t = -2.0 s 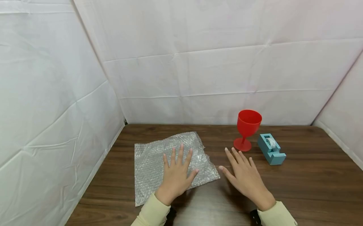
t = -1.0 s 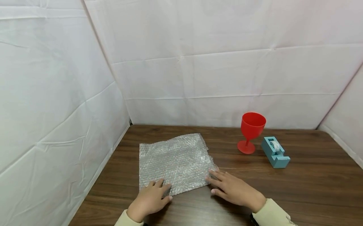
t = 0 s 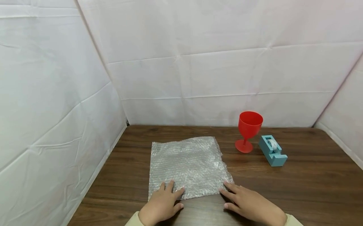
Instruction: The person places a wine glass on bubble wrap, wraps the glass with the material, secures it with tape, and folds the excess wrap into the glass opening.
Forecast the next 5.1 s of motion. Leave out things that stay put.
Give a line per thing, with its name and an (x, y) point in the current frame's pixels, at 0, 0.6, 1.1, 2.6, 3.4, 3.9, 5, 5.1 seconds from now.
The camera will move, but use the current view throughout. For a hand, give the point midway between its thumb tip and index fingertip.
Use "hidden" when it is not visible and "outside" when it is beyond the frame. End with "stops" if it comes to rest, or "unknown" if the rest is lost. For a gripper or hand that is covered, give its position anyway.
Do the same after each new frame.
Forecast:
clear bubble wrap sheet: (188, 169) (190, 167) (190, 165) (190, 150) stops
red plastic wine glass: (248, 131) (248, 131) (248, 131) (248, 131) (220, 120) (222, 120) (220, 115) (219, 115)
left hand: (186, 194) (187, 195) (186, 195) (203, 123) (211, 116) (213, 115) (212, 112) (211, 112)
right hand: (221, 196) (222, 197) (221, 197) (229, 124) (231, 115) (229, 115) (228, 111) (227, 111)

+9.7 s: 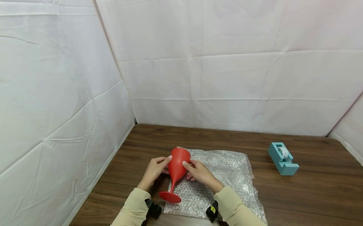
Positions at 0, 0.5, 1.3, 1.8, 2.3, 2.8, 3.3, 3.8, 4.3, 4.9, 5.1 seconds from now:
red plastic wine glass: (177, 171) (178, 171) (178, 170) (179, 171) (181, 171) (182, 171) (185, 171) (185, 171) (187, 171) stops
left hand: (174, 158) (174, 158) (175, 157) (176, 156) (177, 156) (179, 157) (180, 157) (180, 156) (180, 157) stops
right hand: (185, 160) (186, 160) (187, 160) (189, 160) (192, 161) (195, 162) (197, 163) (199, 162) stops

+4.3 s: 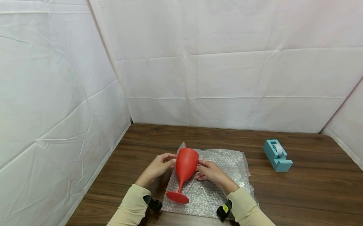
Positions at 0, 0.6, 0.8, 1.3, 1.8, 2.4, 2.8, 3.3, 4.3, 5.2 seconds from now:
red plastic wine glass: (185, 171) (187, 171) (187, 171) (189, 172) (192, 172) (195, 172) (196, 173) (197, 173) (198, 173) (202, 173)
left hand: (178, 157) (180, 157) (181, 156) (182, 156) (182, 156) (187, 158) (188, 160) (190, 161) (192, 160) (197, 160)
right hand: (198, 162) (196, 161) (197, 160) (200, 161) (204, 162) (206, 164) (206, 165) (207, 164) (208, 163) (211, 164)

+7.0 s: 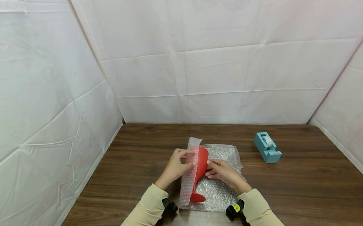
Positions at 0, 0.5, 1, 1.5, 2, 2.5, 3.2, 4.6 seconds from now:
red plastic wine glass: (199, 169) (199, 169) (201, 169) (202, 169) (202, 169) (203, 169) (205, 169) (208, 169)
left hand: (195, 157) (198, 157) (201, 157) (205, 157) (206, 157) (209, 158) (209, 157) (208, 153)
right hand: (207, 160) (209, 159) (211, 159) (211, 161) (213, 160) (214, 158) (215, 158) (220, 160)

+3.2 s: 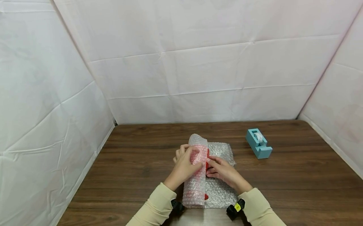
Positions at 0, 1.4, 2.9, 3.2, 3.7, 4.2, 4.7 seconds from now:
clear bubble wrap sheet: (204, 177) (207, 175) (212, 174) (213, 174) (214, 174) stops
red plastic wine glass: (199, 168) (202, 167) (208, 167) (209, 167) (210, 167) (211, 166) (213, 166)
left hand: (203, 156) (201, 151) (204, 147) (204, 148) (208, 152) (208, 151) (211, 151)
right hand: (208, 157) (213, 158) (218, 158) (219, 158) (221, 158) (224, 155) (225, 158)

